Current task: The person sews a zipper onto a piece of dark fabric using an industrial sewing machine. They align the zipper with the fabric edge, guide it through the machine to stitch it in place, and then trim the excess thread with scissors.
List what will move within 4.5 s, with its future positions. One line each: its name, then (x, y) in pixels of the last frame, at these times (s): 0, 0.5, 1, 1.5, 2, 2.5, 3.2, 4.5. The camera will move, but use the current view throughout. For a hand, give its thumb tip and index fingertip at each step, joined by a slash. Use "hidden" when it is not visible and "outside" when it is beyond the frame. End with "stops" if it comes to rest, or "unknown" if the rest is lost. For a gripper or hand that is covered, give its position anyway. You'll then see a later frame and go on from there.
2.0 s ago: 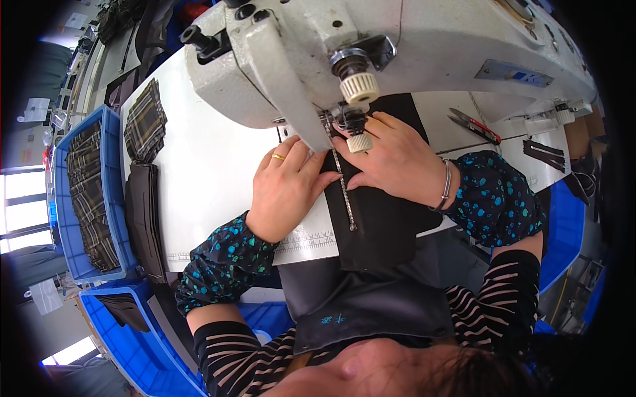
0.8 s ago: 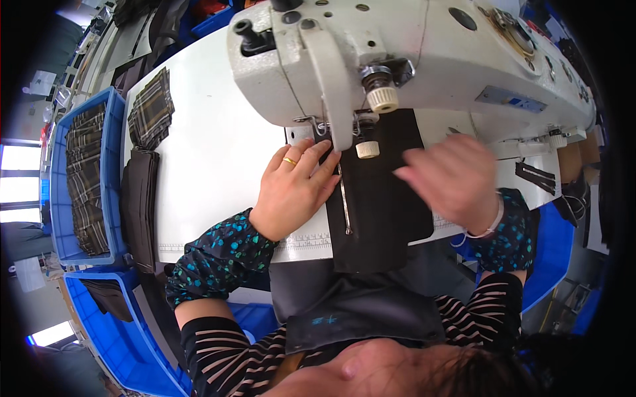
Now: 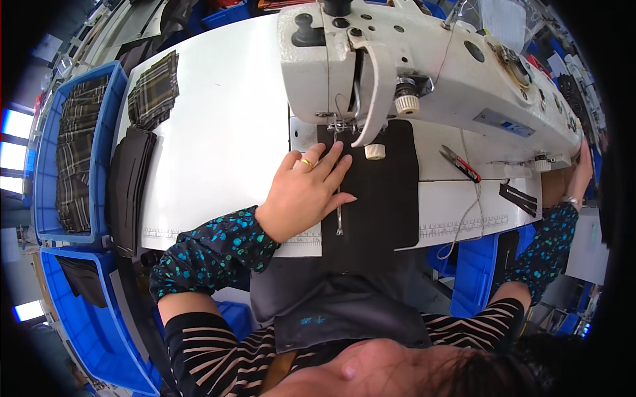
dark fabric piece with zipper: (370, 198) (321, 239) (313, 243) (313, 244) (316, 242) (313, 244) (317, 248) (329, 245)
red-handled thread snips: (462, 165) (462, 165) (462, 165) (465, 169) (411, 190) (323, 215) (335, 201) (363, 209)
left hand: (344, 196)/(349, 162) (276, 247)/(304, 224) (277, 252)/(294, 241) (300, 239)/(295, 228) (307, 222)/(287, 199) (310, 223)/(288, 200) (300, 245)/(308, 237) (310, 233)/(315, 218)
right hand: (586, 142)/(582, 135) (587, 132)/(583, 128) (550, 167)/(552, 155) (464, 170)/(463, 155) (414, 184)/(417, 176) (325, 219)/(335, 207) (343, 207)/(343, 193) (357, 212)/(362, 179)

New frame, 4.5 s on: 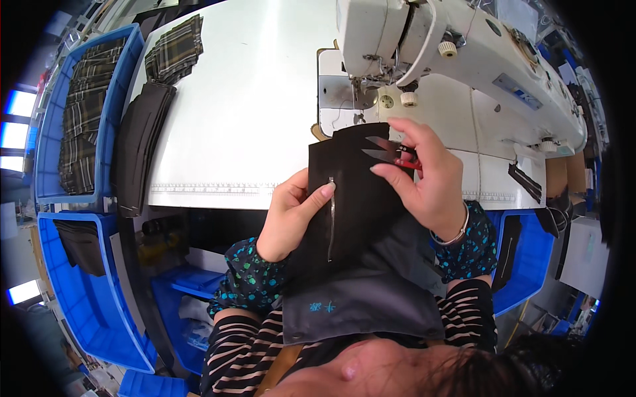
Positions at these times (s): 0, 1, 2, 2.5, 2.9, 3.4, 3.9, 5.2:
dark fabric piece with zipper: (350, 201) (352, 205) (334, 193) stops
red-handled thread snips: (394, 154) (367, 179) (355, 160) (350, 159) stops
left hand: (331, 188)/(336, 174) (322, 209)/(341, 199) (315, 162)/(312, 136) (320, 163)/(313, 136) stops
right hand: (383, 163)/(391, 128) (370, 192)/(373, 174) (351, 172)/(350, 146) stops

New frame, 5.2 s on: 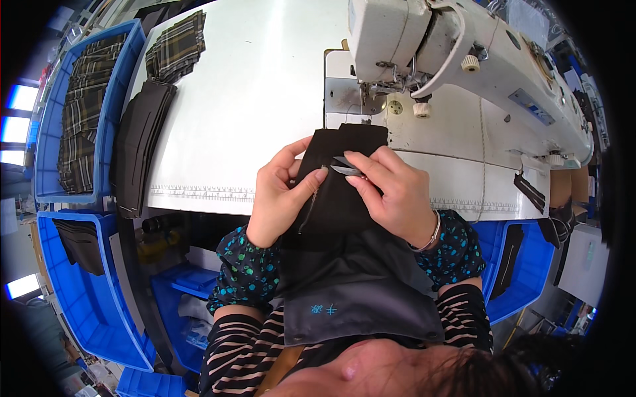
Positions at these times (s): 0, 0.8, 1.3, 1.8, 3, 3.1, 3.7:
dark fabric piece with zipper: (336, 198) (353, 196) (345, 195) stops
red-handled thread snips: (354, 168) (415, 148) (348, 175) stops
left hand: (323, 171)/(314, 138) (327, 176)/(326, 163) (323, 174)/(321, 164) (324, 173)/(323, 163) (325, 174)/(324, 173) stops
right hand: (352, 180)/(353, 153) (393, 157)/(403, 132) (347, 185)/(345, 157) stops

